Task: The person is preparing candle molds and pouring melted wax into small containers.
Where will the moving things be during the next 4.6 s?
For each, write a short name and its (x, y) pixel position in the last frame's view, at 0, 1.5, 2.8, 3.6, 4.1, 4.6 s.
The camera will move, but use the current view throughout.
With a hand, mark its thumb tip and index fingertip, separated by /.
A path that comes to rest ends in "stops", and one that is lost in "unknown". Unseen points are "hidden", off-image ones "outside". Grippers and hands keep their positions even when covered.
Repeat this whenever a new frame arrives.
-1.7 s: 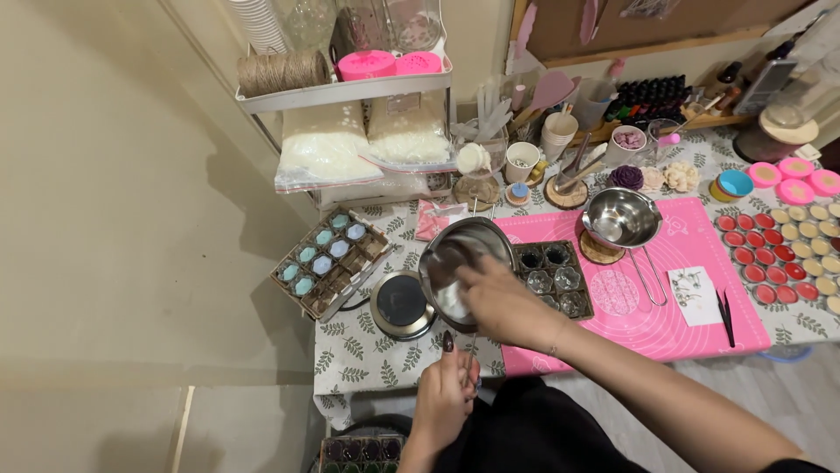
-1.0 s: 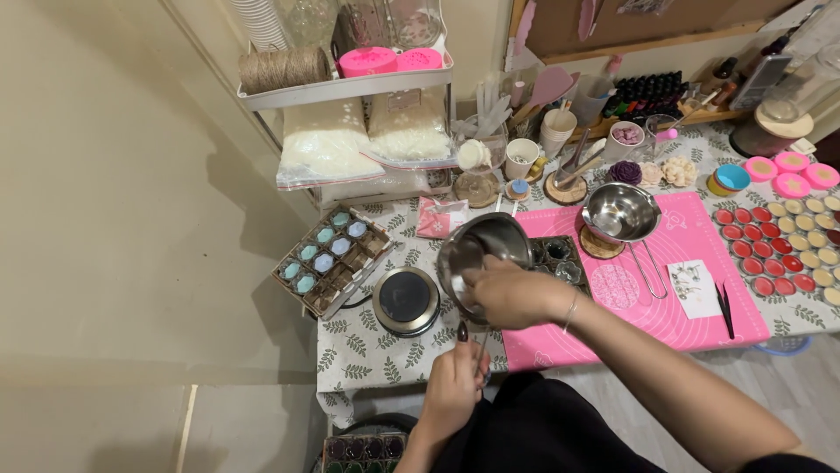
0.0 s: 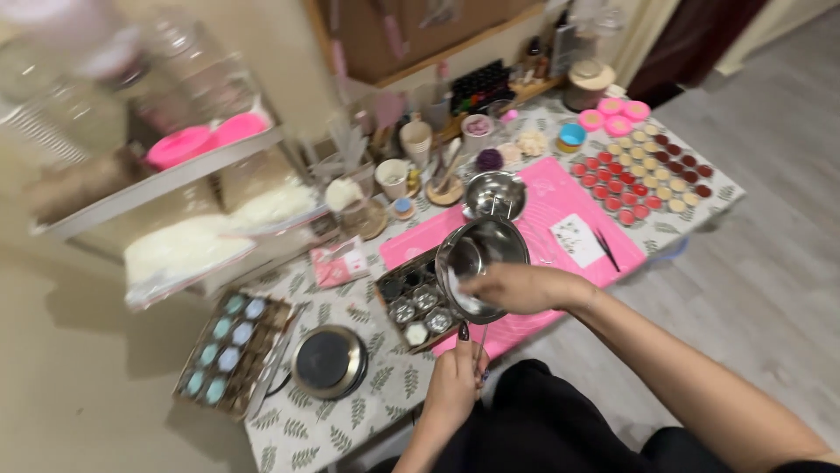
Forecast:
steel melting pot with wire handle: (482, 268) (799, 154) outside outside (832, 121) (756, 111)
white tissue with blue stain: (462, 292) (770, 174) (829, 114) (818, 141) (825, 123) (805, 160)
left hand: (462, 333)/(478, 376) (756, 190)/(751, 234) outside (834, 154)/(823, 195) (816, 157)/(810, 197) (764, 158)/(784, 193)
right hand: (480, 298)/(457, 294) (780, 195)/(767, 190) outside/(821, 123) outside/(817, 159) outside/(826, 136) (826, 169)/(814, 171)

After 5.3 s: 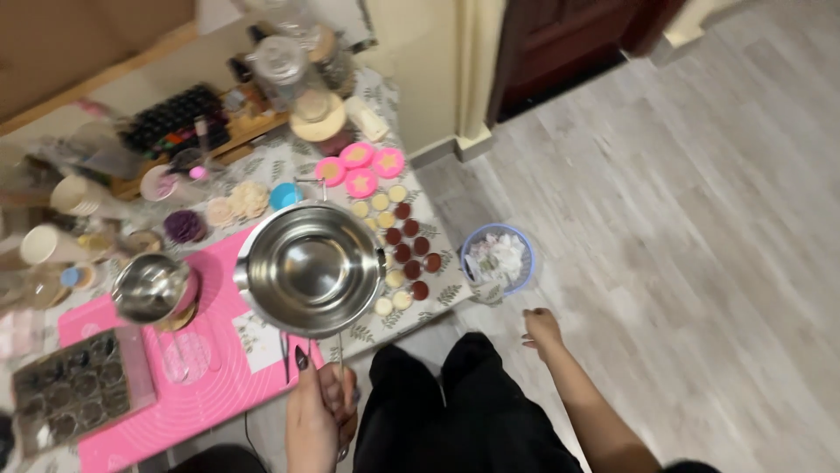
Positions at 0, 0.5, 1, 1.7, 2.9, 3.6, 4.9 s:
steel melting pot with wire handle: (311, 269) (139, 363) outside outside outside outside outside
pink tissue packet: (20, 334) (20, 334) (20, 334) outside stops
left hand: (302, 360)/(348, 396) (187, 444)/(204, 434) outside outside outside outside outside
right hand: (525, 312)/(531, 312) (355, 277)/(355, 256) outside outside outside outside outside

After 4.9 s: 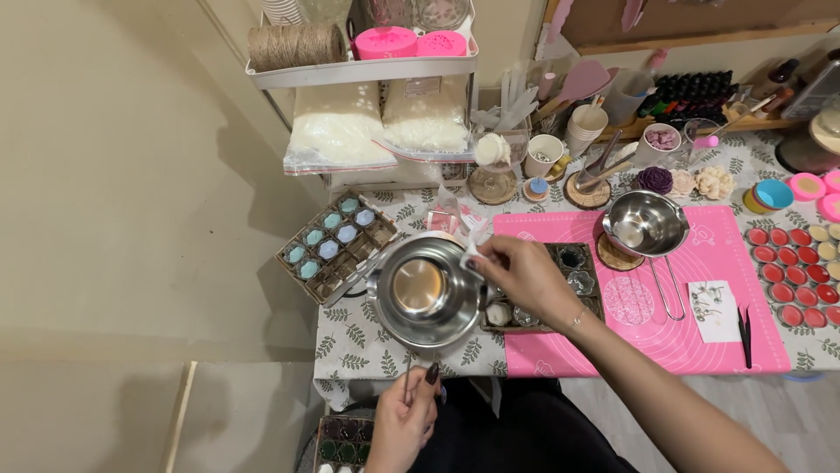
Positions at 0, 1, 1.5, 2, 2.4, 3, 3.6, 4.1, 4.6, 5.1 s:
steel melting pot with wire handle: (428, 290) (450, 268) (469, 267) (458, 270) (451, 279) (469, 282) (477, 267) (492, 283) (470, 264) (373, 295)
white tissue: (474, 252) hidden hidden (449, 301) (458, 301) (441, 276) (461, 282) (469, 292) (456, 297) (461, 337)
left hand: (430, 376)/(439, 394) (452, 345)/(467, 354) (462, 348)/(472, 357) (457, 346)/(464, 367) (441, 356)/(449, 374) (473, 370)/(471, 385) (467, 354)/(463, 360) (489, 372)/(488, 385) (473, 358)/(467, 372) (401, 370)/(407, 381)
right hand: (477, 258)/(481, 257) (457, 275)/(439, 252) (447, 304)/(445, 296) (454, 299)/(444, 296) (457, 325)/(491, 322) (481, 304)/(449, 275) (483, 317)/(468, 308) (487, 315)/(459, 294) (490, 309)/(449, 295) (483, 337)/(465, 323)

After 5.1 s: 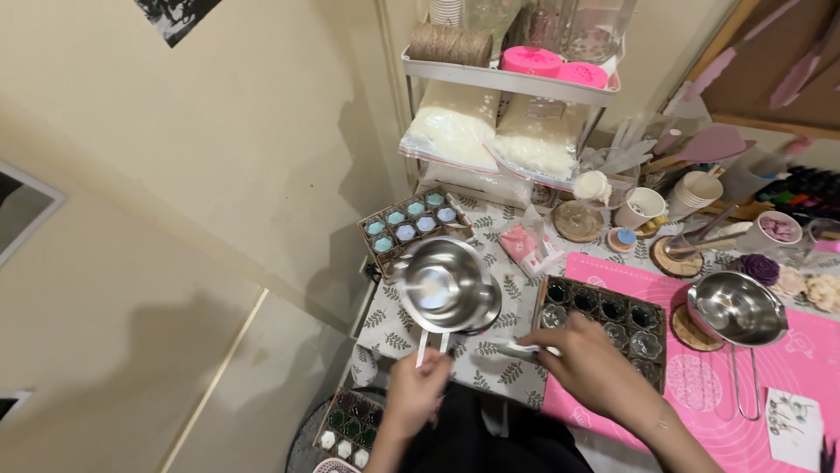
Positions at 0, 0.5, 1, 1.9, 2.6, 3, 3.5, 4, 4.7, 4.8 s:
steel melting pot with wire handle: (442, 282) (391, 330) (396, 316) hidden hidden hidden hidden (370, 311) stops
white tissue: (516, 349) (555, 389) (566, 378) outside outside outside hidden hidden hidden hidden
left hand: (448, 360)/(450, 372) (386, 387)/(378, 404) (383, 370)/(379, 382) outside outside outside outside outside outside/(611, 439) outside/(578, 424)
right hand: (539, 357)/(523, 338) (571, 382)/(563, 363) (591, 376)/(582, 357) outside outside outside outside outside (784, 425)/(753, 410) (749, 430)/(726, 415)

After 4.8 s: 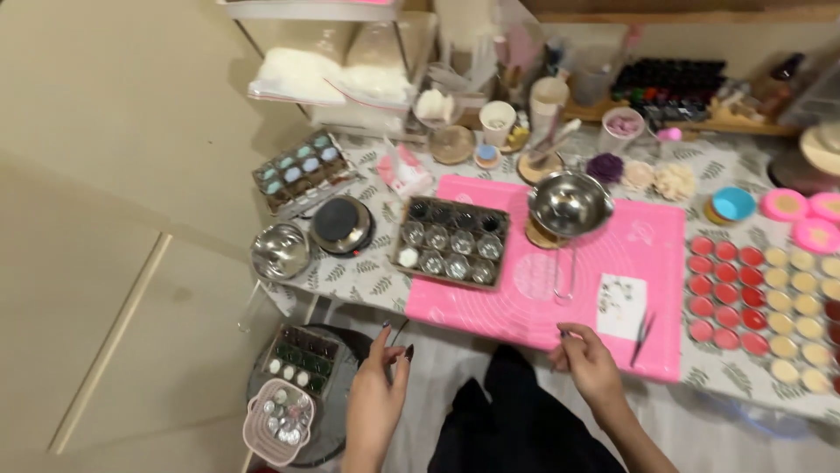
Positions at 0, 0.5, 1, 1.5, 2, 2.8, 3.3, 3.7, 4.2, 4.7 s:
steel melting pot with wire handle: (281, 251) (281, 251) (281, 251) (281, 251) (281, 251) (281, 251) (281, 251) (281, 251) (281, 251) (295, 260)
cardboard tray of blue and teal candles: (306, 173) (306, 173) (306, 173) (306, 186) (259, 185) (458, 254) (459, 252) (464, 251) (469, 258) (469, 258)
left hand: (403, 358)/(387, 325) (274, 287)/(265, 274) (240, 215)/(246, 221) (256, 194)/(273, 204) (202, 210)/(222, 209) (398, 244)/(398, 221) (405, 240)/(400, 220) (404, 234)/(403, 221) (363, 257)/(357, 230) (283, 306)/(267, 299)
right hand: (567, 338)/(558, 329) (453, 312)/(448, 309) (356, 186)/(357, 174) (350, 177)/(355, 179) (310, 177)/(318, 184) (504, 295)/(504, 301) (503, 289)/(503, 292) (507, 286)/(503, 291) (499, 276)/(522, 255) (418, 221)/(434, 204)

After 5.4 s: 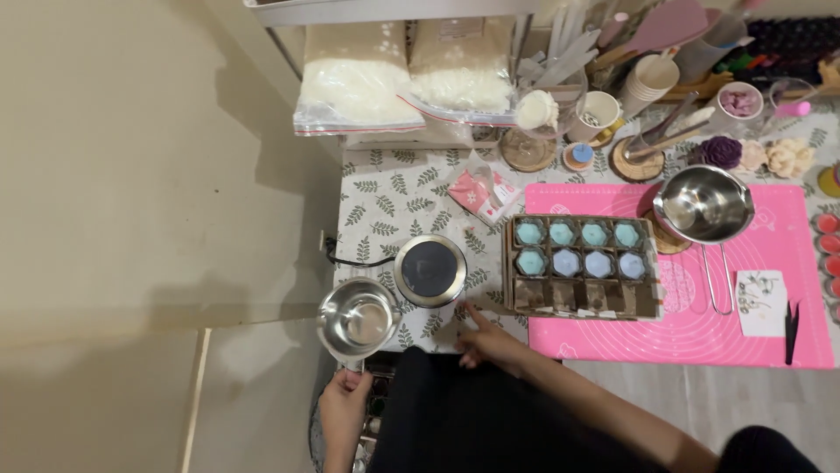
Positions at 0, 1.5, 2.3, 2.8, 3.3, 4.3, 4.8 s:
steel melting pot with wire handle: (358, 317) (430, 276) (423, 274) stops
teal candle in hexagonal glass: (530, 263) (530, 263) (551, 295) (524, 274) (561, 272) (585, 253) (469, 270)
long gold spoon with white handle: (669, 137) (669, 137) (669, 137) (669, 137) (666, 149) (687, 225) (525, 272)
left hand: (368, 374)/(362, 383) (421, 342)/(408, 335) (544, 338)/(535, 263) (557, 286)/(539, 253) (609, 282)/(576, 252) (643, 263)/(613, 229) (500, 278)/(470, 248)
right hand: (463, 339)/(467, 303) (553, 285)/(569, 271) (563, 309)/(589, 281) (708, 293)/(720, 276) (692, 132)/(709, 121) (750, 259)/(716, 244) (568, 306)/(561, 280)

